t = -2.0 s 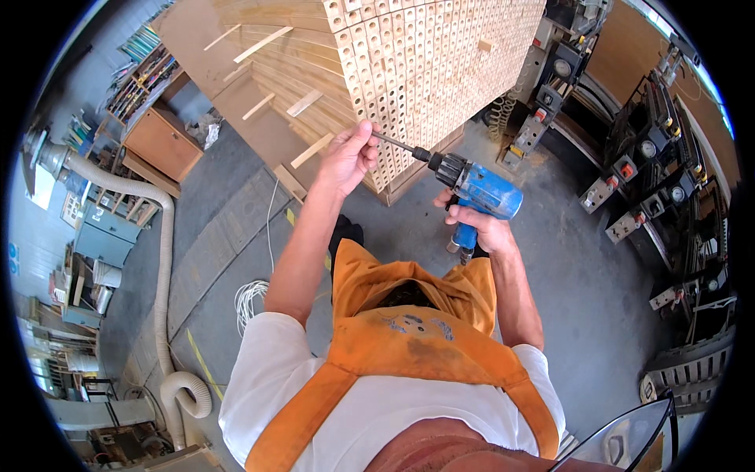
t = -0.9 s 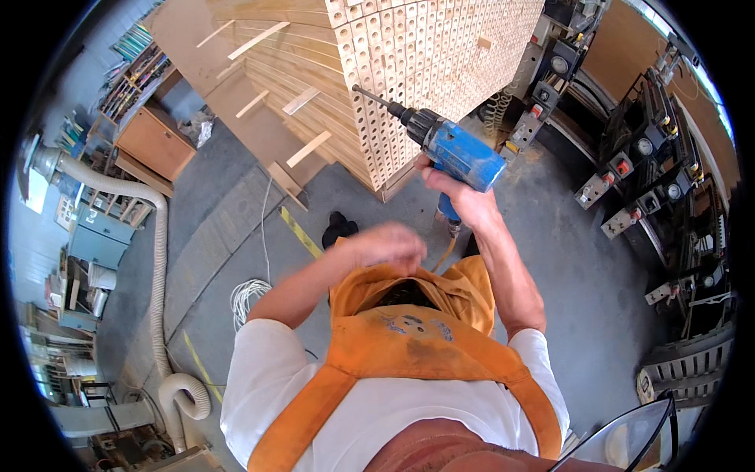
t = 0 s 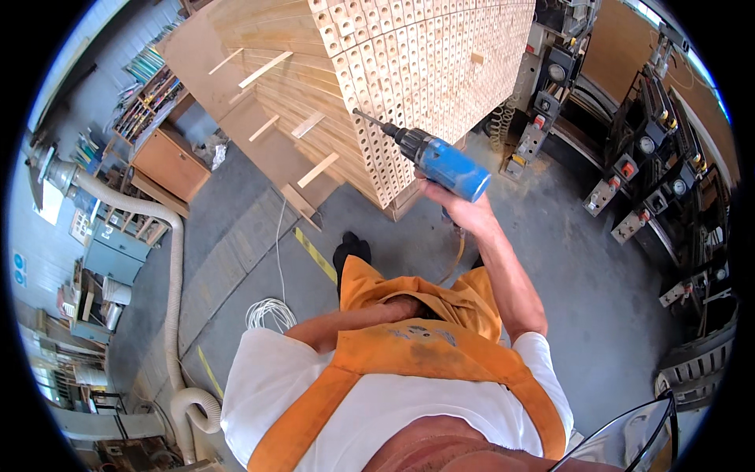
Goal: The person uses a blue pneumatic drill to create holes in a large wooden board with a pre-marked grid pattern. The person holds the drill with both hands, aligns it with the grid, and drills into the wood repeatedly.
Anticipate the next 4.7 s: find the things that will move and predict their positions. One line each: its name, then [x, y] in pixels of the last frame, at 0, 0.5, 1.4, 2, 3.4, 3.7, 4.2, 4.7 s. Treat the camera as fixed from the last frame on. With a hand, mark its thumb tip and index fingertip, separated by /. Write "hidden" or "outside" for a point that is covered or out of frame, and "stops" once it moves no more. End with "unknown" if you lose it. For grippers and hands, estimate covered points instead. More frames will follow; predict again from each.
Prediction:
blue pneumatic drill: [446, 165] [472, 187] [494, 207] [482, 206] [465, 223] [445, 210] [456, 162] [448, 159]
handful of small brass inserts: hidden hidden [399, 301] [374, 226] [364, 157] [363, 136] [362, 131] [371, 199]
left hand: [427, 311]/[432, 301] [429, 310]/[435, 302] [409, 282]/[409, 296] [376, 206]/[388, 203] [369, 132]/[380, 142] [359, 106]/[376, 113] [351, 104]/[370, 106] [371, 174]/[385, 179]
right hand: [424, 186]/[422, 170] [442, 202]/[442, 187] [469, 219]/[468, 206] [454, 227]/[450, 208] [437, 232]/[437, 212] [424, 215]/[424, 192] [422, 180]/[420, 170] [420, 180]/[417, 167]

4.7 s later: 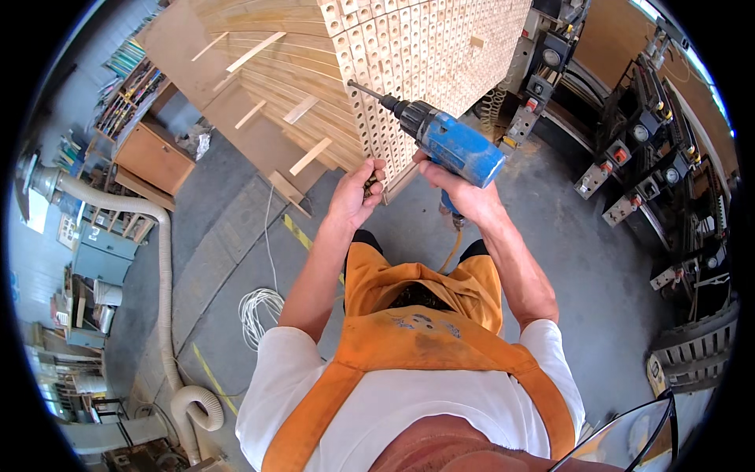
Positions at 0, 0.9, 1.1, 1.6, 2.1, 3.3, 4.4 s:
blue pneumatic drill: [455, 145] [489, 179] [489, 176] [468, 135] [458, 129] [499, 170] [463, 111]
handful of small brass inserts: [369, 185] [364, 138] [362, 129] [364, 129] [385, 188] [356, 131] [368, 166]
left hand: [369, 160]/[383, 164] [369, 108]/[380, 115] [365, 95]/[379, 106] [362, 100]/[379, 104] [386, 163]/[398, 170] [365, 95]/[379, 104] [378, 139]/[390, 137]
right hand: [425, 167]/[423, 153] [458, 200]/[456, 178] [453, 196]/[452, 172] [434, 155]/[430, 140] [430, 154]/[427, 139] [467, 192]/[462, 166] [435, 137]/[429, 119]

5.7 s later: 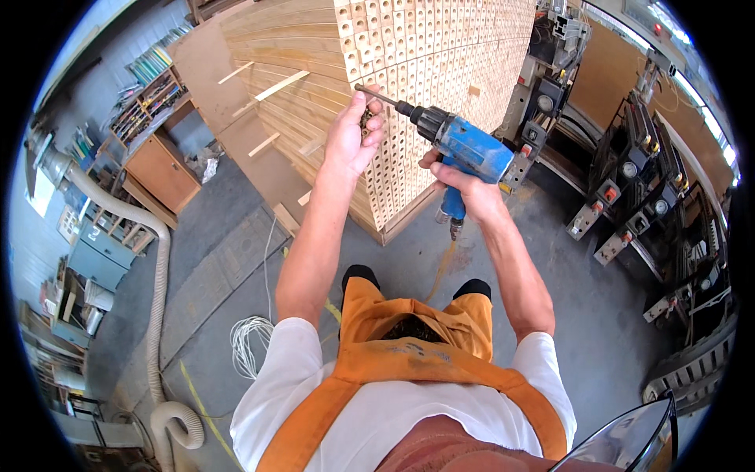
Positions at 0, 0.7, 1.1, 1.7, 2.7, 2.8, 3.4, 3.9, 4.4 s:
blue pneumatic drill: [467, 147] [461, 135] [469, 146] [482, 156] [469, 129] [469, 130] [490, 179] [492, 184] [476, 150]
handful of small brass inserts: [366, 122] [371, 161] [360, 130] [379, 117] [404, 211] [404, 213] [362, 158] [379, 154] [380, 134]
left hand: [360, 94]/[378, 91] [372, 131]/[386, 131] [361, 102]/[372, 100] [376, 89]/[390, 90] [409, 187]/[418, 190] [411, 186]/[421, 193] [369, 129]/[379, 128] [384, 125]/[394, 130] [376, 106]/[389, 103]
right hand: [436, 164]/[431, 149] [431, 160]/[428, 146] [441, 168]/[438, 150] [452, 172]/[449, 157] [442, 151]/[439, 136] [442, 150]/[439, 136] [464, 198]/[460, 180] [466, 203]/[463, 186] [447, 168]/[443, 155]

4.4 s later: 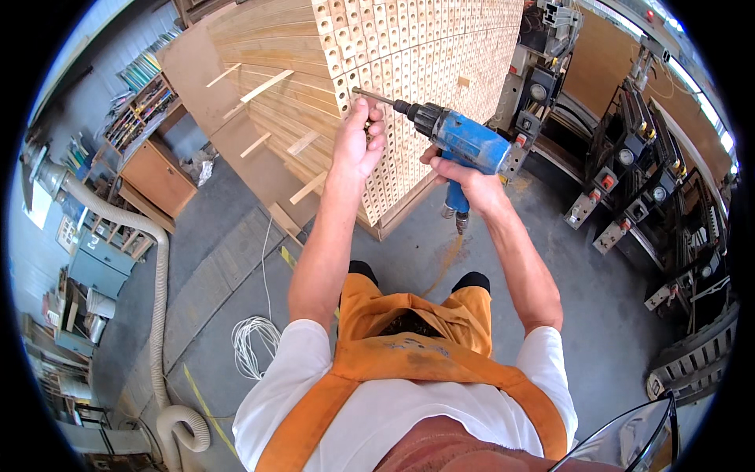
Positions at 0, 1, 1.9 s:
blue pneumatic drill: [465, 142] [454, 131] [469, 157]
handful of small brass inserts: [368, 130] [375, 178] [366, 126]
left hand: [364, 102]/[377, 98] [382, 149]/[393, 145] [362, 103]/[378, 105]
right hand: [436, 161]/[432, 149] [429, 155]/[427, 142] [442, 178]/[440, 163]

